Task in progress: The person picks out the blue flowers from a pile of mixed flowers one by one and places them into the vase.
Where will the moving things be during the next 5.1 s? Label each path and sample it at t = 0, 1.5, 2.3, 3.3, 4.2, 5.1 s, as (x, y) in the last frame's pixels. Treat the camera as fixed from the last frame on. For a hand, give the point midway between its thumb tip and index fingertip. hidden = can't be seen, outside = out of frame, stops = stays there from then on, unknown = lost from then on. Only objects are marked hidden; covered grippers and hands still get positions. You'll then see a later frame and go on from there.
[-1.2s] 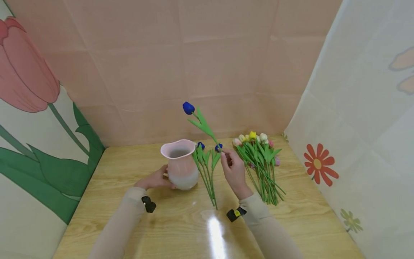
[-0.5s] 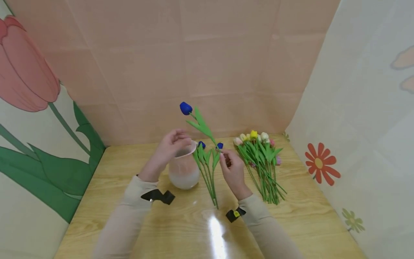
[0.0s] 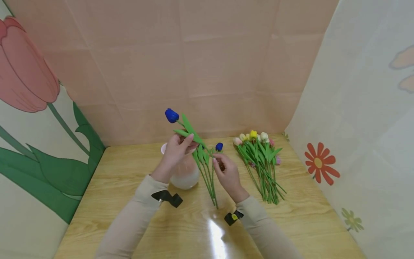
blue tulip: (193, 136) (187, 147) stops
left hand: (203, 133) (179, 161) (185, 174) stops
right hand: (223, 158) (229, 159) (229, 161) (224, 166) (216, 179) (227, 160)

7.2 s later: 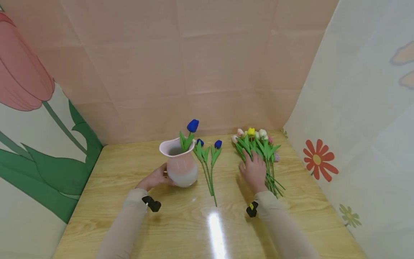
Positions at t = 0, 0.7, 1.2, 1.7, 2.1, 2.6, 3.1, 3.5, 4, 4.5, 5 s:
blue tulip: (206, 161) (206, 161) (206, 161) (207, 161) (214, 157) (223, 130) (219, 132) (219, 132) (214, 134) (198, 137) (108, 129)
left hand: (185, 173) (185, 173) (185, 173) (185, 173) (185, 173) (185, 173) (182, 169) (166, 132) (214, 136) (208, 131) (132, 120)
right hand: (252, 156) (218, 172) (220, 175) (222, 170) (229, 163) (238, 149) (237, 152) (236, 153) (232, 154) (224, 159) (226, 160)

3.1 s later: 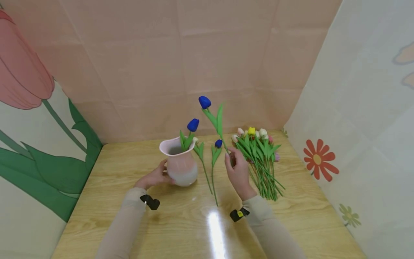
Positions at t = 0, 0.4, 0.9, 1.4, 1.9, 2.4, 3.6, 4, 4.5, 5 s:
blue tulip: (219, 132) (219, 131) (214, 133) (198, 136) (108, 129) (171, 145) (178, 151) stops
left hand: (182, 168) (166, 131) (214, 135) (208, 130) (132, 119) (180, 138) (185, 172) stops
right hand: (237, 151) (236, 152) (232, 153) (224, 158) (226, 160) (227, 160) (228, 161) (218, 170) stops

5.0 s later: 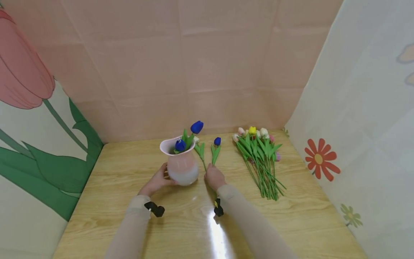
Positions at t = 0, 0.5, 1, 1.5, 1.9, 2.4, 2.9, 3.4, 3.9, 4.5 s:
blue tulip: (213, 163) (213, 163) (213, 163) (213, 163) (213, 163) (213, 163) (213, 163) (214, 165) (219, 162) (239, 130)
white tulip: (203, 160) (207, 157) (223, 126) (255, 129) (262, 146) (257, 154) (254, 148) stops
right hand: (219, 172) (223, 165) (243, 144) (270, 147) (275, 158) (272, 165) (244, 152) (225, 171) (232, 168) (256, 142)

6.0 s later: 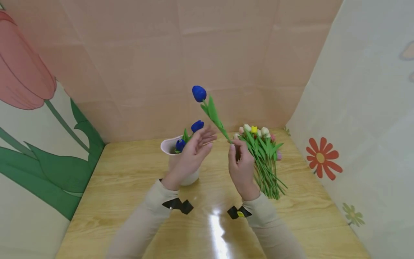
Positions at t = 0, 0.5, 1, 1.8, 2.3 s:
blue tulip: (218, 122) (193, 124) (117, 127) (171, 144) (171, 144)
left hand: (220, 134) (199, 121) (124, 122) (184, 171) (186, 173)

